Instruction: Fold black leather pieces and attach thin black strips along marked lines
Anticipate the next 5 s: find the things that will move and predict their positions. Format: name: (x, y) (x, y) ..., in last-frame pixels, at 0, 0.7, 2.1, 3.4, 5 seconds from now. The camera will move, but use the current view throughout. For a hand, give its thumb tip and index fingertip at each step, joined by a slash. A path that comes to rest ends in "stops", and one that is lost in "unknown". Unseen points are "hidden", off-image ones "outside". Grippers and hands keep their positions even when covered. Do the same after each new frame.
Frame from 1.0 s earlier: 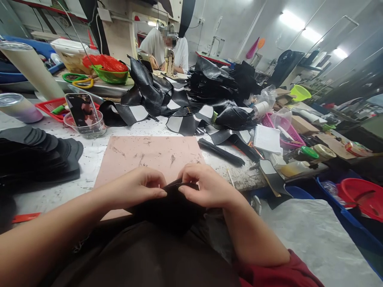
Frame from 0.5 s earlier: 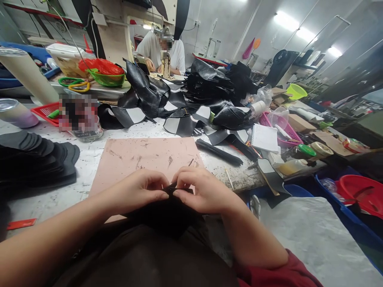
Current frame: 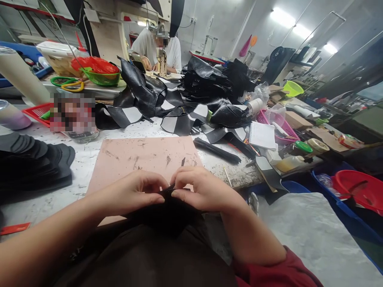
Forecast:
black leather boot upper: (168, 214) (166, 214) (165, 213) (164, 212) (160, 153)
thin black strip: (168, 190) (169, 186) (170, 179) (169, 174) hidden
left hand: (165, 200)/(166, 199) (165, 196)/(167, 196) (167, 194)/(167, 196) (163, 189)/(157, 194) (65, 174)/(67, 157)
right hand: (173, 194)/(181, 198) (177, 189)/(181, 193) (173, 191)/(176, 191) (170, 187)/(168, 194) (151, 121)/(151, 126)

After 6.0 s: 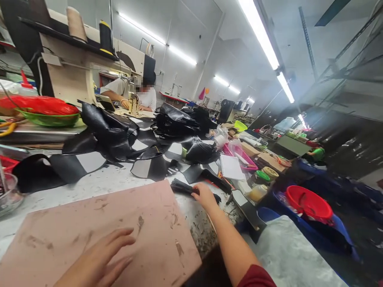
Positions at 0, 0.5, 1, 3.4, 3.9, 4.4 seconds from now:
black leather boot upper with white patch: (57, 169) (57, 169) (57, 169) (113, 240) (115, 228) (127, 244)
black zipper: (187, 189) (187, 187) (198, 190) hidden outside outside
right hand: (193, 193)/(191, 191) (194, 187)/(192, 189) (200, 181)/(200, 182) unknown

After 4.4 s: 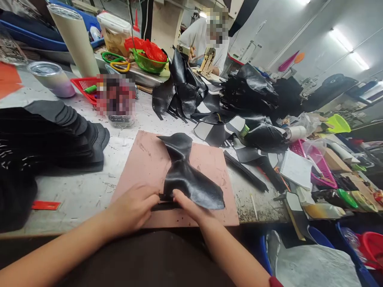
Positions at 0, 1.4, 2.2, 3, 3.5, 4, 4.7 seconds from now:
black zipper: (168, 204) (167, 203) (181, 203) (188, 202) (189, 200) (191, 202) (194, 202)
left hand: (148, 204)/(158, 206) (161, 223)/(156, 216) (176, 223)/(171, 200) (181, 224)/(180, 201) (181, 227)/(181, 200) (191, 226)/(188, 202) (191, 227)/(189, 209)

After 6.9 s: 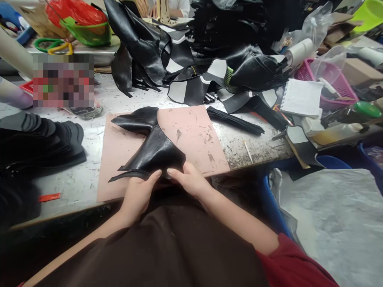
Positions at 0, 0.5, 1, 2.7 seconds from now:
black zipper: (154, 175) (154, 176) (150, 176) (150, 169)
right hand: (167, 169)/(169, 169) (171, 171)/(173, 173) (172, 170)/(174, 170) (175, 165)/(176, 154)

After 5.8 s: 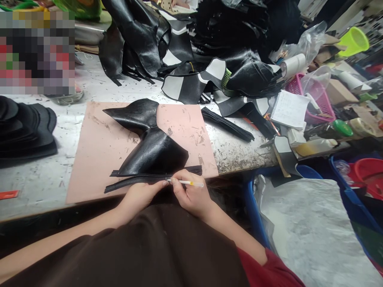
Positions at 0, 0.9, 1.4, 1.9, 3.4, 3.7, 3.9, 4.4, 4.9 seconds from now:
black leather boot upper with white patch: (151, 140) (151, 140) (151, 140) (151, 140) (114, 185) (141, 169) (146, 165) (148, 169) (162, 218)
white marking pen: (187, 183) (188, 183) (188, 181) (233, 148) (216, 161) stops
thin black strip: hidden hidden hidden hidden (88, 200) (23, 172) outside (36, 89) (130, 157)
right hand: (176, 178)/(172, 183) (176, 177)/(172, 182) (176, 176)/(173, 182) (223, 154)/(219, 160) (123, 182)/(111, 190) (101, 130)/(77, 116) (103, 138)/(97, 144) (107, 159)/(111, 155) (136, 199)/(136, 197)

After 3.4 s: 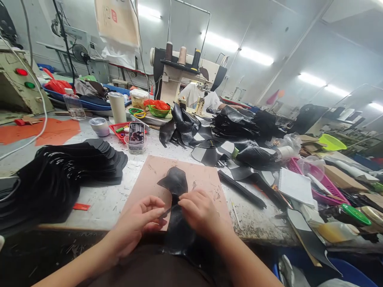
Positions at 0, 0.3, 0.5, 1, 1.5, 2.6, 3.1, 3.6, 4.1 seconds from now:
black leather boot upper with white patch: (178, 206) (182, 205) (181, 204) (194, 202) (199, 247) (200, 243) stops
thin black strip: (169, 209) (144, 185) (130, 173) (168, 154) (182, 192) (187, 194) (187, 194) (189, 196) (198, 196)
right hand: (186, 204)/(179, 207) (171, 172)/(162, 163) (163, 176)/(158, 179) (177, 189)/(176, 187) (181, 225)/(180, 224) (186, 218)/(189, 222) (187, 219)/(191, 221) (190, 219)/(193, 221) (197, 216)/(202, 219)

